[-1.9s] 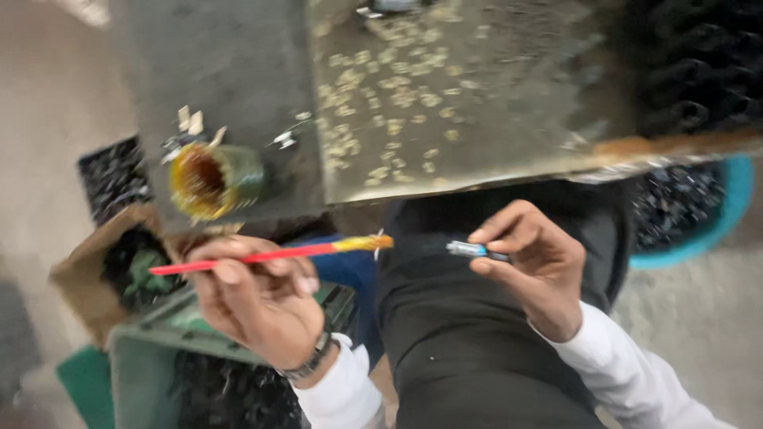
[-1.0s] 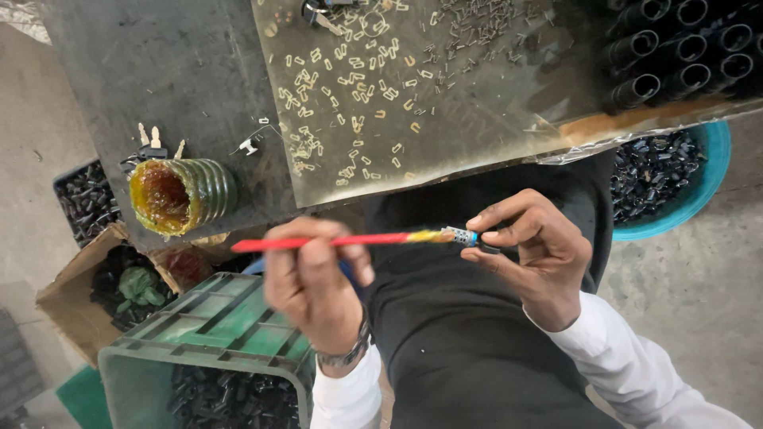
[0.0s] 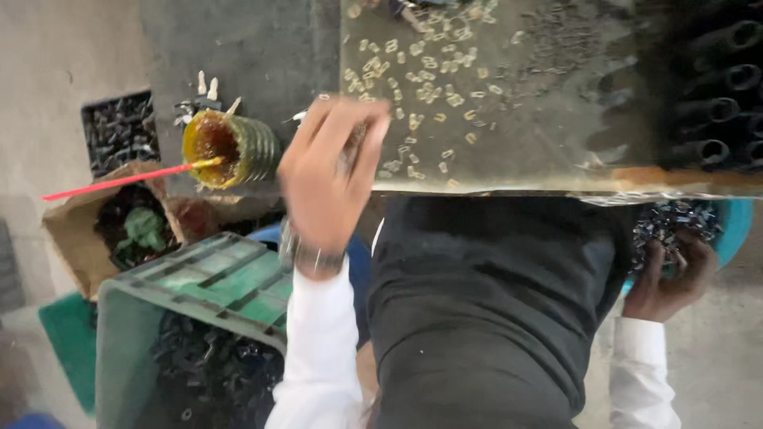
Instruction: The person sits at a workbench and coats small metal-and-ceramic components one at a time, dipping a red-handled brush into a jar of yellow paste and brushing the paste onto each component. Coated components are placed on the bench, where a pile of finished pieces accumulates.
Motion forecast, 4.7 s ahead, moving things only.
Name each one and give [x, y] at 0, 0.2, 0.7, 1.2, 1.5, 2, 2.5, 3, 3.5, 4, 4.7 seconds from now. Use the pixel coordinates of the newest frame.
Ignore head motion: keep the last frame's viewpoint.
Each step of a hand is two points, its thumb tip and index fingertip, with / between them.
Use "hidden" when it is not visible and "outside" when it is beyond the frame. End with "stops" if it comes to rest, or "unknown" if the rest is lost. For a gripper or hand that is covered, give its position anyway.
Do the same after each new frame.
lock cylinder with key: hidden [446, 9] [443, 77] [561, 268] [550, 274] [553, 248] [559, 253] [555, 242] [546, 193] [543, 197] [526, 245]
left hand: [373, 138]/[366, 128] [421, 29]/outside [436, 85]/[430, 57] [558, 274]/[566, 250] [555, 230]/[562, 196] [540, 211]/[539, 167] [509, 231]/[510, 219] [515, 242]/[514, 229] [502, 179]/[495, 175] [489, 204]/[485, 198] [515, 246]/[509, 235]
right hand: [653, 234]/[690, 224] [651, 255]/[669, 253] [552, 278]/[566, 273] [555, 271]/[534, 228] [562, 276]/[535, 263] [554, 269]/[549, 244] [527, 252]/[524, 244] [524, 241]/[525, 237] [526, 190]/[533, 179] [554, 206]/[536, 189] [509, 268]/[533, 244]

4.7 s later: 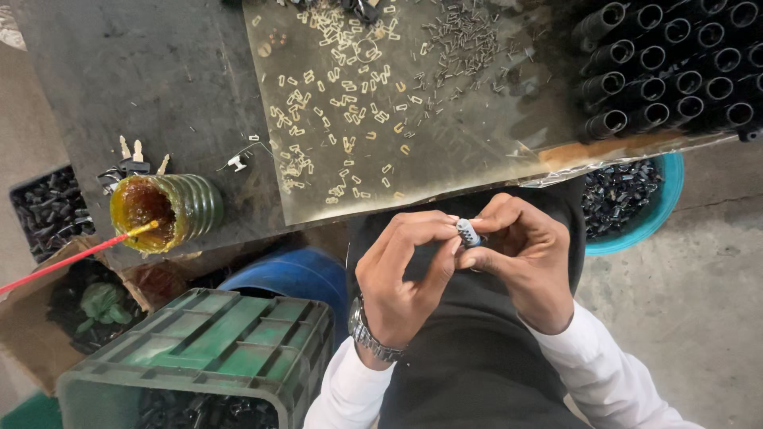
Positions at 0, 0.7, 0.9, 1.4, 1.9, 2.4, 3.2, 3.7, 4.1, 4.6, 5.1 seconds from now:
red-handled brush: [78, 257] [78, 257] [59, 253] [178, 279] [341, 251] [190, 284] [97, 278] stops
lock cylinder with key: [467, 234] [482, 225] [469, 219] [419, 240] [451, 238] [470, 239] hidden hidden hidden hidden hidden
bunch of keyed lock cylinders: hidden hidden hidden hidden hidden hidden hidden hidden hidden [322, 106] [299, 106]
lock cylinder with key: hidden hidden hidden hidden hidden hidden hidden hidden hidden [353, 105] [341, 117]
left hand: [454, 237]/[445, 228] [165, 262]/[153, 257] [52, 271]/[38, 264] [114, 314]/[144, 293] [294, 254]/[308, 247] [134, 325]/[163, 302] [281, 156]/[266, 132] unknown
right hand: [460, 260]/[476, 231] [487, 238]/[479, 216] [478, 234]/[477, 227] [434, 252]/[430, 241] [464, 251]/[462, 242] [490, 248]/[486, 236] [628, 185]/[643, 168] [532, 228]/[544, 211] [564, 215]/[572, 201] [547, 223]/[551, 209] [501, 254]/[503, 244]

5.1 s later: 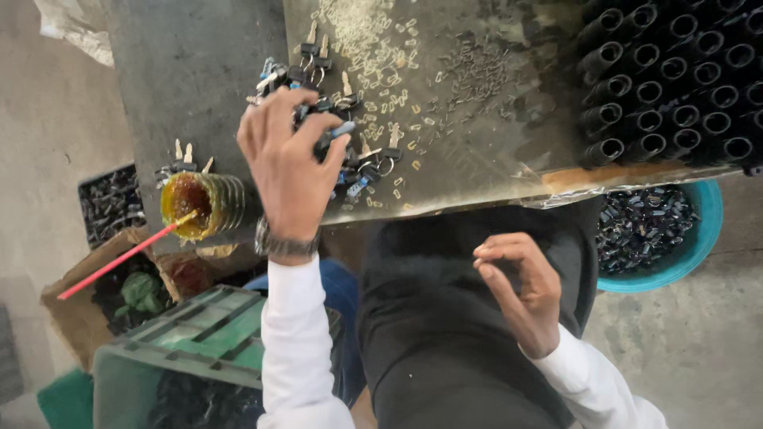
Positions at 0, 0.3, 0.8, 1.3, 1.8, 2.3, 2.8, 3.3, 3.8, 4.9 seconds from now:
lock cylinder with key: [341, 130] [411, 213] [484, 276] [485, 258] [484, 251] [466, 240] [478, 233] [470, 241] [472, 232] [463, 261]
left hand: [344, 139]/[333, 126] [414, 221]/[403, 200] [386, 160]/[382, 140] [442, 182]/[429, 150] [434, 190]/[423, 157] [411, 215]/[410, 207] [395, 207]/[389, 201] [403, 224]/[400, 218] [420, 233]/[415, 226] [445, 266]/[439, 257]
right hand: [483, 265]/[484, 254] [461, 271]/[454, 250] [463, 276]/[453, 283] [489, 264]/[456, 251] [484, 254]/[469, 266] [467, 250]/[456, 233] [491, 234]/[471, 235] [469, 251]/[467, 245] [474, 247]/[459, 228] [462, 275]/[479, 254]

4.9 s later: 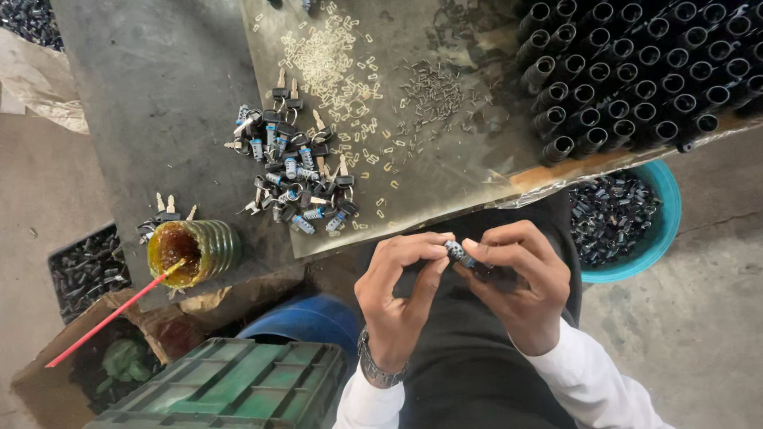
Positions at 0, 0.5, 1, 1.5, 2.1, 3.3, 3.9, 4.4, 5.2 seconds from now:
red-handled brush: [116, 313] [116, 313] [116, 313] [116, 313] [116, 313] [116, 313] [99, 304] [290, 276] [324, 265]
lock cylinder with key: [459, 253] [455, 245] [436, 228] [435, 231] [427, 250] [432, 252] [416, 265] [429, 255] [457, 248]
left hand: [443, 260]/[437, 250] [441, 252]/[436, 246] [425, 239]/[420, 233] [432, 240]/[423, 230] [417, 245]/[419, 233] [247, 283]/[242, 275] [72, 311]/[82, 303] [236, 291]/[257, 281] [266, 279]/[288, 269]
right hand: [460, 269]/[472, 245] [468, 265]/[470, 247] [462, 246]/[451, 230] [459, 253]/[449, 233] [438, 258]/[428, 246] [441, 264]/[431, 255] [430, 278]/[421, 269] [446, 267]/[446, 260] [473, 261]/[473, 254]

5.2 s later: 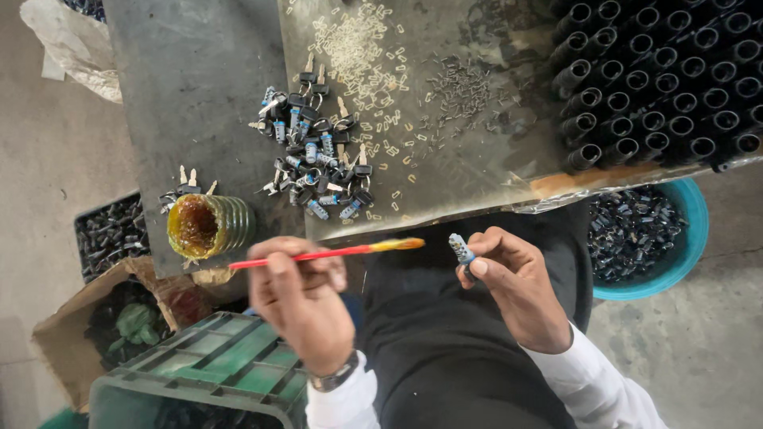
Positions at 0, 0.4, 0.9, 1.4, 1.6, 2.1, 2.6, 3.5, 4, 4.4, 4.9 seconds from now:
red-handled brush: [327, 254] [121, 295] [136, 275] stops
lock cylinder with key: [351, 210] [351, 210] [351, 202] [428, 247] [455, 265] [474, 264] [449, 275] [532, 256] [568, 233] [526, 255] [476, 272]
left hand: [267, 261]/[291, 254] [78, 305]/[93, 292] [343, 213]/[331, 210] [427, 248]/[413, 230] [427, 198]/[420, 180] [436, 204]/[414, 165] [416, 226]/[411, 217] [424, 183]/[426, 173] [497, 178]/[497, 172] [543, 244]/[549, 233] [472, 266]/[469, 255]
right hand: [477, 265]/[478, 258] [584, 229]/[582, 226] [609, 199]/[633, 183] [460, 271]/[460, 240] [450, 276]/[443, 271] [467, 276]/[461, 272] [465, 281]/[449, 283] [571, 262]/[553, 259] [615, 234]/[590, 224] [562, 262]/[548, 255] [481, 285]/[486, 273]

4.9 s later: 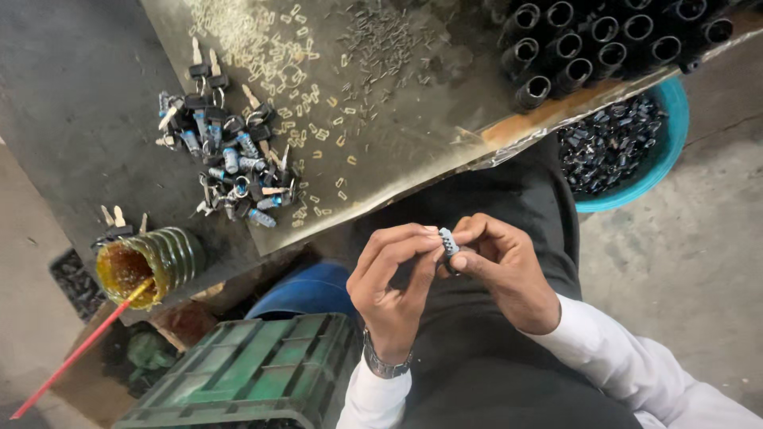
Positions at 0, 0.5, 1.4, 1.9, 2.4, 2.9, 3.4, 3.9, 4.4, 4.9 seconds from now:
red-handled brush: [81, 349] [81, 349] [135, 334] [297, 268] [261, 283] [59, 334] stops
lock cylinder with key: [448, 243] [435, 235] [393, 237] [403, 235] [415, 233] hidden hidden hidden hidden hidden
lock cylinder with key: hidden hidden [268, 195] [268, 195] [268, 195] [268, 195] [353, 199] [441, 204] [455, 208] [437, 201]
left hand: [436, 247]/[430, 237] [420, 244]/[409, 229] [63, 384]/[102, 354] [247, 279]/[273, 268] [209, 310]/[235, 290] [74, 320]/[62, 326] [292, 183]/[276, 180] [383, 220]/[368, 215] [385, 196]/[377, 171] [379, 216]/[368, 206]
right hand: [454, 259]/[457, 244] [444, 253]/[447, 237] [403, 245]/[408, 238] [415, 244]/[417, 241] [429, 242]/[431, 237] [597, 138]/[605, 131] [521, 200]/[516, 190] [435, 212]/[415, 233] [444, 218]/[436, 226] [406, 212]/[401, 214]

